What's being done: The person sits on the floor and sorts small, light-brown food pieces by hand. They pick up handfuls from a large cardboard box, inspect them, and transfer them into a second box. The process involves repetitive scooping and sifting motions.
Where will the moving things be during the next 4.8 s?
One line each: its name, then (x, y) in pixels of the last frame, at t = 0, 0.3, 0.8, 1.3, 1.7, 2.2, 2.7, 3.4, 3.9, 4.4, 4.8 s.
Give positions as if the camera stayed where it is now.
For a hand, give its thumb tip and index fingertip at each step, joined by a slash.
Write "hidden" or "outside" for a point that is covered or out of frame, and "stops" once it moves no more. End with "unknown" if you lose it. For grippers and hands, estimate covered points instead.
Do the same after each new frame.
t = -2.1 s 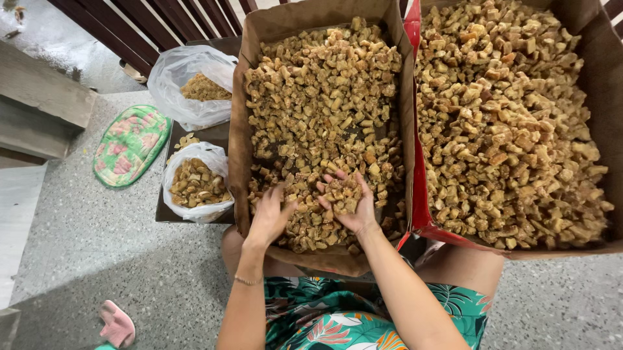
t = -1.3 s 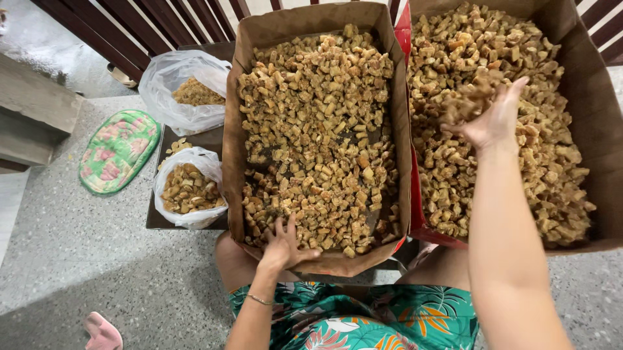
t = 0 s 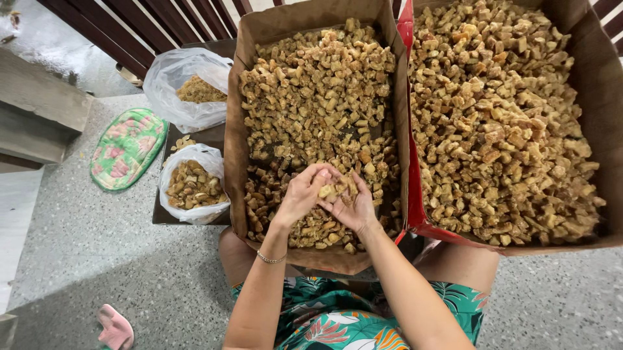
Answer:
handful of light-brown food pieces: (338, 190) (342, 190) (344, 191) (348, 193) (350, 194) (348, 193) (348, 189) (350, 187) (344, 192) stops
left hand: (324, 172)/(334, 172) (332, 175)/(343, 169) (335, 180)/(342, 173) (344, 185)/(343, 177) (343, 191)/(343, 184) (349, 177)/(343, 166) (309, 168)/(312, 162) (309, 213)/(307, 215) (327, 179)/(336, 170) (323, 172)/(327, 166) (319, 175)/(322, 158)
right hand: (354, 171)/(329, 170) (359, 172)/(333, 173) (359, 170)/(337, 176) (353, 174)/(335, 176) (360, 171)/(352, 180) (361, 172)/(339, 173) (361, 171)/(348, 164) (365, 171)/(352, 164) (358, 175)/(341, 167) (359, 174)/(342, 166) (353, 175)/(336, 169)

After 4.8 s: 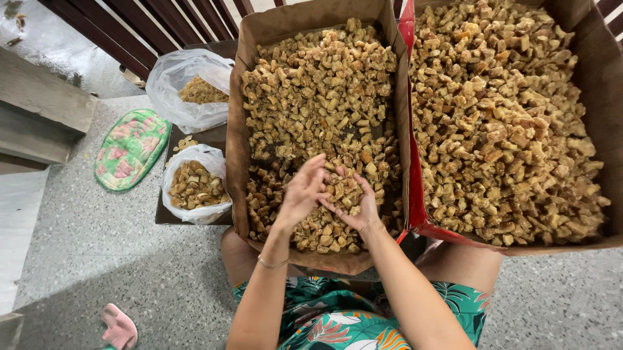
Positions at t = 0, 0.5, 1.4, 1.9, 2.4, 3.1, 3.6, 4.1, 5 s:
handful of light-brown food pieces: (344, 192) (400, 165) hidden hidden hidden hidden hidden hidden hidden
handful of light-brown food pieces: hidden hidden hidden hidden hidden (340, 197) (339, 198) (370, 182) (356, 185)
left hand: (321, 173)/(324, 156) (278, 207)/(279, 199) (285, 182)/(256, 162) (310, 208)/(303, 196) (330, 183)/(328, 172) (339, 172)/(343, 178) (325, 164)/(341, 164) (323, 174)/(323, 166) (322, 203)/(327, 185)
right hand: (355, 174)/(338, 168) (417, 152)/(404, 144) (374, 156)/(364, 156) (369, 172)/(362, 173) (358, 169)/(331, 167) (358, 171)/(329, 175) (355, 173)/(331, 175) (387, 163)/(371, 156) (378, 166)/(352, 157)

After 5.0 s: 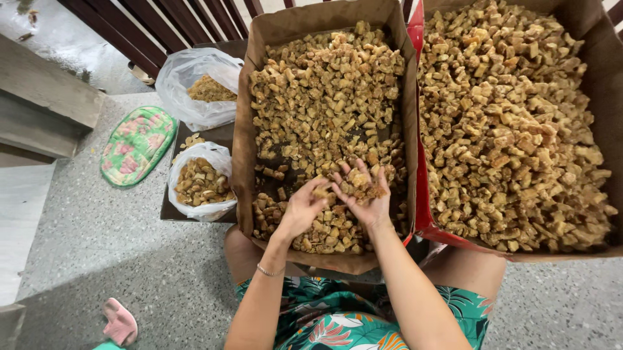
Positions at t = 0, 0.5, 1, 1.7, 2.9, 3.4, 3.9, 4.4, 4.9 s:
left hand: (327, 202)/(332, 185) (317, 162)/(325, 160) (334, 171)/(340, 157) (260, 198)/(258, 185) (295, 218)/(283, 203) (324, 190)/(324, 191) (326, 181)/(335, 170) (324, 175)/(330, 162) (338, 189)/(347, 176)
right hand: (384, 168)/(358, 158) (369, 172)/(352, 165) (364, 174)/(340, 169) (390, 164)/(374, 164) (372, 172)/(363, 173) (370, 172)/(349, 173) (372, 174)/(344, 166) (364, 174)/(334, 172) (373, 174)/(345, 176)

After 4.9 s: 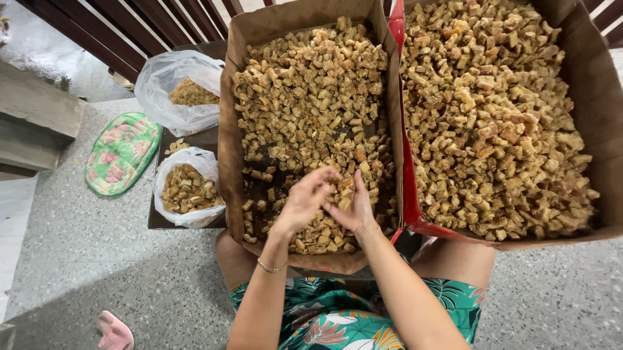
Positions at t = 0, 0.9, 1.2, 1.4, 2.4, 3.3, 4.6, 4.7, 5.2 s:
handful of light-brown food pieces: (342, 193) (346, 189) (343, 194) (344, 192) (345, 189) (345, 189) (343, 192) (340, 192) (356, 184)
left hand: (326, 188)/(334, 174) (289, 215)/(286, 218) (305, 230)/(296, 215) (304, 233)/(304, 219) (271, 188)/(279, 167) (277, 201)/(272, 191) (329, 181)/(336, 159) (321, 179)/(327, 159) (286, 220)/(284, 209)
right hand: (361, 171)/(333, 174) (365, 166)/(338, 165) (362, 172)/(336, 169) (362, 170)/(336, 167) (361, 167)/(340, 164) (366, 167)/(339, 160) (357, 171)/(335, 171) (357, 169)/(334, 168) (376, 159)/(354, 163)

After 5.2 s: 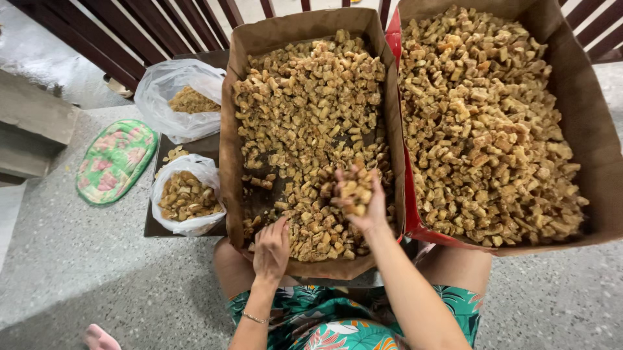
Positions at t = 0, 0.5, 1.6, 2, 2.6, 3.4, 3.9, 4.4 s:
handful of light-brown food pieces: (355, 190) (523, 104) hidden hidden hidden hidden hidden hidden
handful of light-brown food pieces: hidden hidden hidden hidden (341, 196) (337, 203) (348, 188) (357, 187)
left hand: (286, 225)/(284, 214) (287, 222)/(285, 212) (357, 176)/(365, 158) (318, 189)/(315, 171) (317, 196)/(313, 179) (320, 196)/(322, 188) (321, 190)/(322, 170) (331, 206)/(323, 195)
right hand: (375, 165)/(353, 169) (561, 66)/(523, 84) (391, 170)/(391, 166) (381, 170)/(377, 170) (359, 172)/(329, 173) (334, 185)/(324, 190) (366, 171)/(340, 167) (379, 174)/(353, 164)

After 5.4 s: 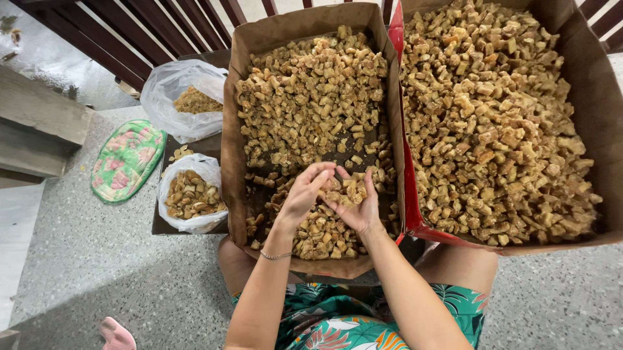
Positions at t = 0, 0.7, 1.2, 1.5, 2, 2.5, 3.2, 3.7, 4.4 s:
handful of light-brown food pieces: (348, 192) (353, 194) (343, 193) (344, 193) (348, 190) (339, 195) (350, 191) (353, 192) (495, 93)
left hand: (327, 172)/(334, 167) (355, 206)/(351, 185) (341, 182)/(337, 167) (337, 189)/(335, 178) (330, 193)/(344, 173) (324, 180)/(328, 177) (336, 183)/(340, 175) (293, 207)/(290, 200) (287, 209)/(286, 199)
right hand: (372, 170)/(336, 166) (369, 170)/(337, 170) (355, 173)/(336, 176) (352, 175)/(340, 174) (363, 176)/(342, 169) (353, 175)/(334, 174) (364, 174)/(348, 168) (367, 168)/(354, 171) (549, 72)/(524, 77)

